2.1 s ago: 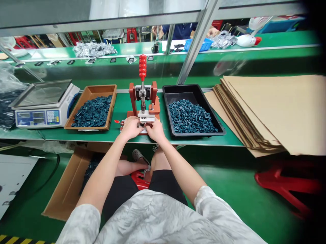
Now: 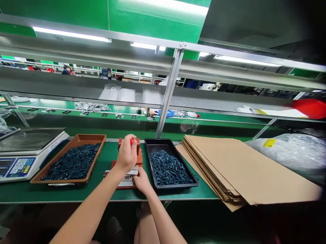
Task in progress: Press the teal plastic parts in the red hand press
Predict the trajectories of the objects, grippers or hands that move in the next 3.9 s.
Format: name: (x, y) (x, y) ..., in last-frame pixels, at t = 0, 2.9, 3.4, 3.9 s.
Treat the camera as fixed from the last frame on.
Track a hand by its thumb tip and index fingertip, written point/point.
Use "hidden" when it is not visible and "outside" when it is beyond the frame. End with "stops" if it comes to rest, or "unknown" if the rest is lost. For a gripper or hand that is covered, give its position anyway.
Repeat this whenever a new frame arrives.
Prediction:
red ribbed press lever: (132, 141) (131, 129) stops
teal plastic part: hidden hidden (77, 160) (102, 169)
slim teal plastic piece: hidden hidden (155, 169) (131, 178)
right hand: (134, 174)/(130, 170) (163, 167)/(161, 167) (157, 169)/(152, 168) (133, 179)/(131, 178)

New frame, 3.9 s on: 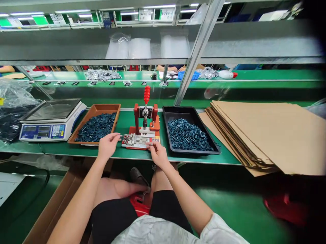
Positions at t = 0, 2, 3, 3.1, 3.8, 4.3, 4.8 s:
red ribbed press lever: (147, 95) (147, 95) (147, 95) (147, 95) (147, 95) (150, 120) (149, 116)
left hand: (118, 135)/(119, 133) (142, 143)/(145, 139) (118, 124)/(119, 122) (116, 124)/(121, 121) (132, 115)/(130, 111) (157, 117)/(158, 120) (154, 109)/(158, 105)
right hand: (151, 146)/(148, 145) (147, 140)/(146, 137) (147, 139)/(144, 137) (147, 139)/(144, 137) (148, 139)/(146, 137) (148, 141)/(147, 139) (149, 140)/(149, 141)

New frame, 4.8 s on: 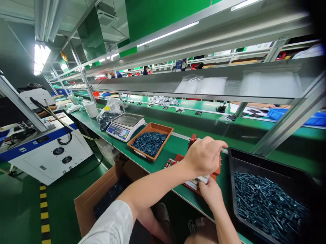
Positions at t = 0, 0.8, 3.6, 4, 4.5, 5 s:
red ribbed press lever: (210, 150) (215, 128) stops
small red toggle clamp handle: hidden (174, 161) (168, 157) stops
slim teal plastic piece: hidden hidden hidden (249, 194) (250, 187) (238, 186)
left hand: (220, 146)/(227, 144) (180, 164)/(180, 161) (117, 176)/(117, 173) (152, 150)/(152, 147) (150, 144)/(151, 143) (154, 147)/(153, 145)
right hand: (199, 178)/(198, 179) (197, 176)/(193, 169) (251, 195)/(249, 197) (250, 192)/(252, 198) (254, 192)/(251, 189) (243, 186)/(238, 185)

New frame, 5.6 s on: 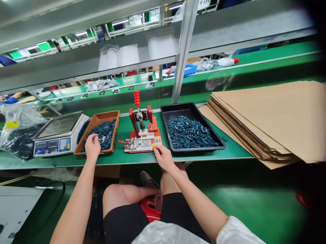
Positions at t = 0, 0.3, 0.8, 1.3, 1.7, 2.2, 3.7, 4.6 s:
red ribbed press lever: (137, 99) (137, 99) (137, 99) (137, 99) (137, 99) (137, 99) (137, 99) (142, 118)
teal plastic part: (96, 137) (146, 164) (143, 162) (140, 160) hidden hidden hidden hidden
slim teal plastic piece: (154, 147) (148, 157) (145, 158) (152, 147) (152, 147) (153, 146) hidden hidden
left hand: (97, 136)/(98, 135) (145, 158)/(140, 160) (145, 159)/(149, 167) (139, 156)/(138, 155) (140, 141)/(141, 141) (142, 140)/(143, 139) (136, 134)/(135, 130) (150, 121)/(145, 116)
right hand: (155, 148)/(153, 149) (149, 156)/(148, 156) (146, 160)/(145, 159) (155, 148)/(152, 147) (154, 149)/(152, 147) (154, 147)/(152, 144) (150, 140)/(147, 138) (150, 141)/(147, 139)

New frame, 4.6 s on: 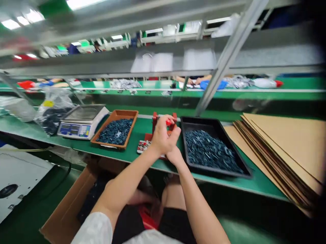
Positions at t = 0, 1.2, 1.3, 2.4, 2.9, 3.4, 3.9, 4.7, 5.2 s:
red ribbed press lever: (169, 124) (167, 104) stops
teal plastic part: hidden hidden hidden hidden hidden hidden hidden (115, 133) (133, 143)
left hand: (179, 129)/(173, 122) (160, 113)/(160, 109) (153, 134)/(148, 127) (134, 189)/(141, 189) (98, 174)/(97, 170) (120, 141)/(119, 140) (125, 142)/(121, 142) (115, 134)/(115, 133) (137, 142)/(135, 142)
right hand: (165, 149)/(162, 146) (168, 149)/(164, 148) (168, 149)/(165, 147) (136, 198)/(134, 197) (196, 153)/(197, 151) (198, 153)/(196, 151) (198, 155)/(193, 152) (195, 153)/(194, 153) (201, 150)/(196, 146)

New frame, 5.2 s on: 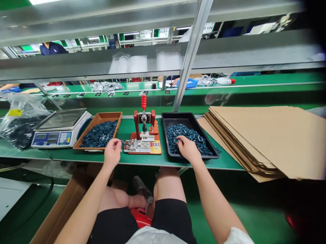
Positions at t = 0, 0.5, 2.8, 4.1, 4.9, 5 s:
teal plastic part: (118, 142) (139, 155) hidden hidden hidden hidden
slim teal plastic piece: (177, 138) (151, 159) hidden hidden hidden hidden
left hand: (121, 141)/(120, 142) (138, 154)/(138, 152) unknown
right hand: (179, 140)/(175, 138) (155, 159)/(150, 160) (148, 144)/(147, 144) (147, 144)/(143, 140) stops

